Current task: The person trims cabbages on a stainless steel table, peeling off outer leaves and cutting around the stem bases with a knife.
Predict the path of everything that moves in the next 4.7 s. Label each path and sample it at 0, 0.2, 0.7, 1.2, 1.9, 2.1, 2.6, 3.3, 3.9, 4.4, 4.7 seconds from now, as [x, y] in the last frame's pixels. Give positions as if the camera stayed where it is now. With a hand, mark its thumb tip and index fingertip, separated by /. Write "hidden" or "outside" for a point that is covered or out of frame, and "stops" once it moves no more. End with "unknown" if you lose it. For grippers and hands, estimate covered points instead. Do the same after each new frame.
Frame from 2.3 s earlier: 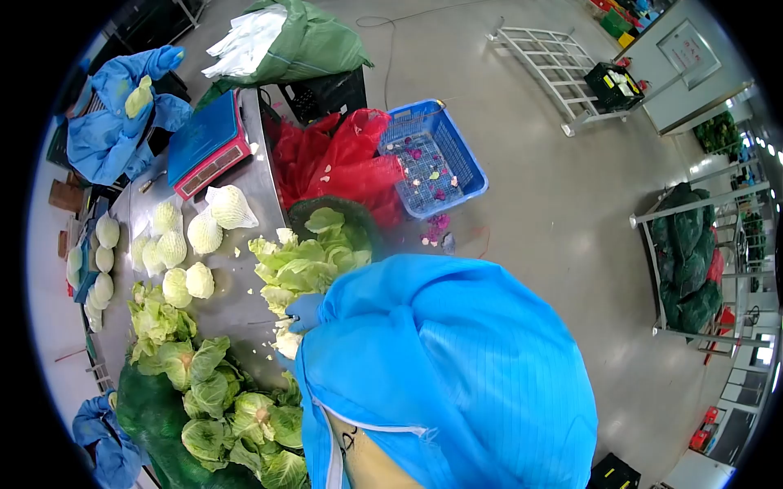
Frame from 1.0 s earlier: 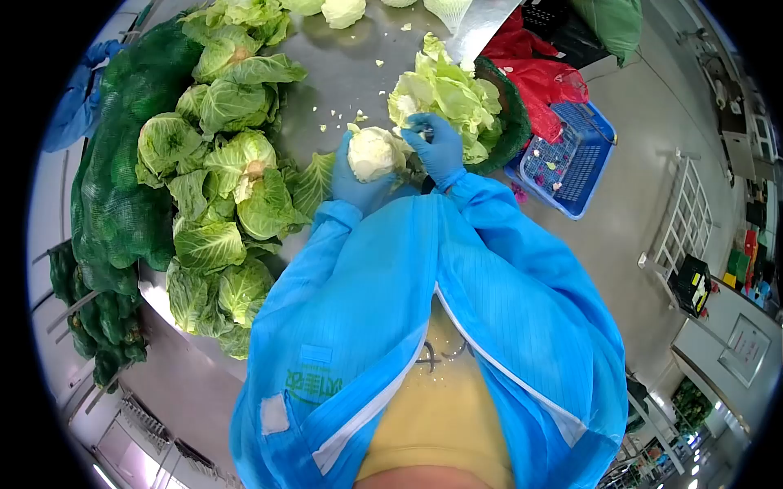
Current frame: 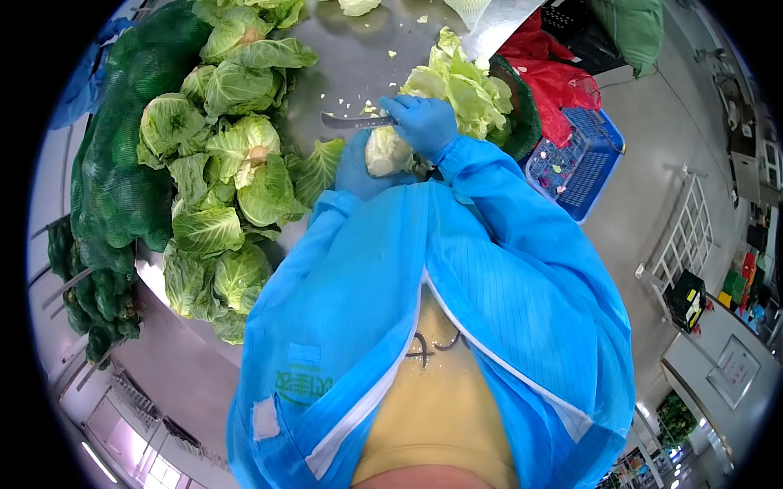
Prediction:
curved knife with black handle: [371, 121] [422, 59] [389, 125] [444, 86] [421, 131] [420, 131] [426, 122] [436, 132] [425, 140] [447, 129] [397, 131]
right hand: [394, 113]/[388, 100] [425, 80]/[431, 66] [393, 147]/[396, 126] [413, 116]/[412, 112] [400, 150]/[409, 146] [401, 150]/[411, 145] [405, 153]/[418, 144] [414, 140]/[427, 136] [409, 158]/[420, 150] [425, 134]/[430, 124] [409, 151]/[403, 134]

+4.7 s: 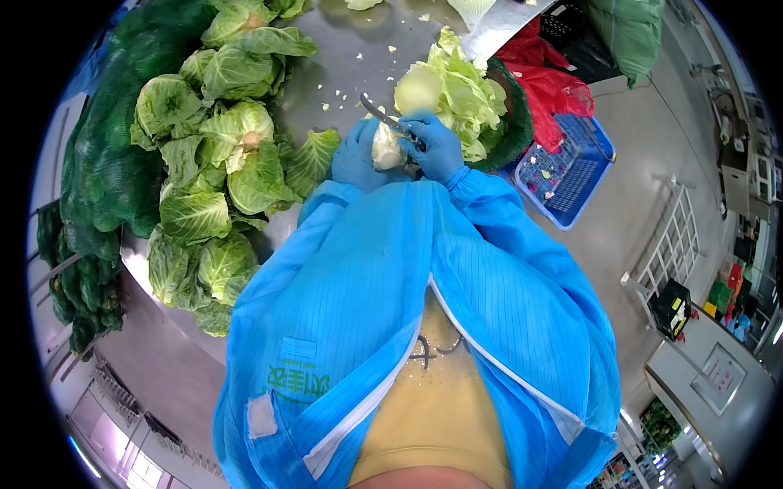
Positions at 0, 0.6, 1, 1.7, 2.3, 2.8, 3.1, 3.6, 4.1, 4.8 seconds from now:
curved knife with black handle: [393, 123] [419, 117] [422, 86] [404, 116] [410, 98] [410, 112] [391, 105] [457, 86] [410, 122] [415, 116]
left hand: [401, 172]/[375, 118] [402, 174]/[378, 115] [403, 174]/[380, 114] [401, 173]/[385, 117] [399, 176]/[388, 125] [404, 173]/[393, 125] [402, 172]/[396, 126] [401, 172]/[391, 124] [403, 173]/[375, 119] [396, 161]/[374, 118]
right hand: [403, 144]/[399, 127] [405, 129]/[407, 119] [409, 116]/[410, 112] [396, 123]/[403, 113] [397, 110]/[406, 102] [392, 125]/[415, 112] [403, 126]/[410, 115] [443, 105]/[454, 104] [408, 147]/[415, 131] [398, 150]/[408, 139]

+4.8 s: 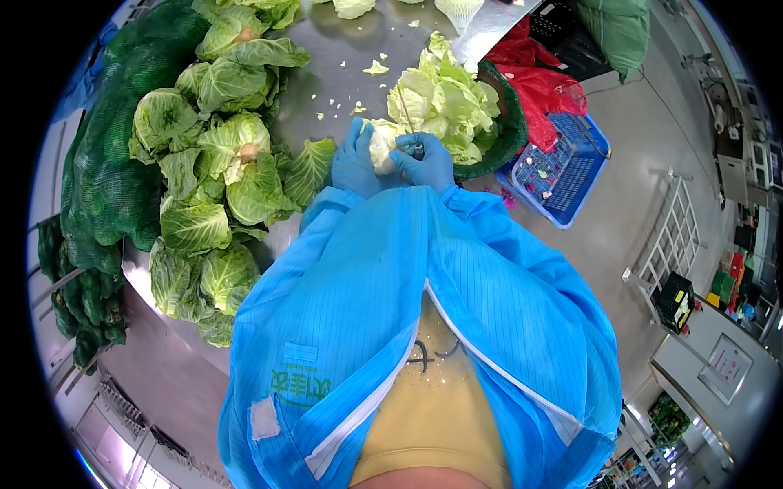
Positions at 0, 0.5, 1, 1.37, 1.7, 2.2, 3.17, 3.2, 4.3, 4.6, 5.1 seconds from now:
pale peeled cabbage head: [385, 147] [382, 146] [364, 141] [357, 136] [370, 149] [367, 127] [353, 130] [353, 130] [344, 131] [349, 132] [353, 136]
curved knife with black handle: [409, 122] [436, 116] [427, 105] [498, 79] [503, 101] [425, 97] [408, 100] [408, 100] [361, 128] [458, 80] [414, 106]
pale green cabbage leaf: hidden hidden [411, 134] [459, 104] hidden hidden hidden hidden hidden hidden hidden
left hand: [392, 168]/[368, 126] [396, 170]/[362, 127] [357, 167]/[375, 128] [322, 138]/[379, 120] [337, 163]/[378, 124] [317, 127]/[362, 104] [381, 157]/[327, 100] [382, 157]/[327, 99] [383, 146]/[309, 103] [376, 149]/[316, 106] [365, 156]/[327, 103]
right hand: [393, 156]/[403, 144] [414, 150]/[426, 134] [418, 127]/[415, 114] [463, 101]/[472, 93] [484, 114]/[487, 106] [399, 139]/[403, 107] [391, 147]/[404, 119] [391, 146]/[404, 119] [387, 146]/[385, 120] [408, 121]/[413, 107] [391, 139]/[393, 123]

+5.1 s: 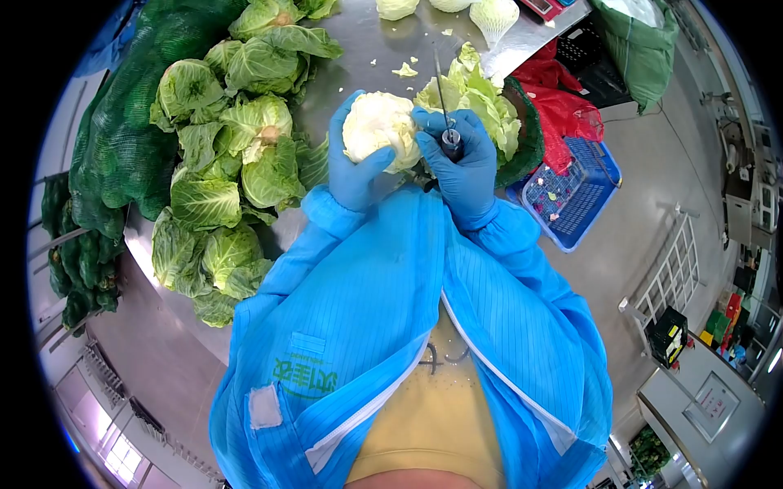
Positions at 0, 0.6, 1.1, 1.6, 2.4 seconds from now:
curved knife with black handle: [444, 110] [421, 115] [452, 105] [474, 107] [447, 94]
left hand: [391, 152]/[359, 96] [394, 154]/[361, 101] [391, 150]/[371, 103] [396, 150]/[372, 103] [410, 155]/[355, 99]
right hand: [418, 139]/[422, 123] [423, 136]/[433, 133] [425, 132]/[438, 135] [435, 125]/[446, 116] [437, 129]/[449, 123]

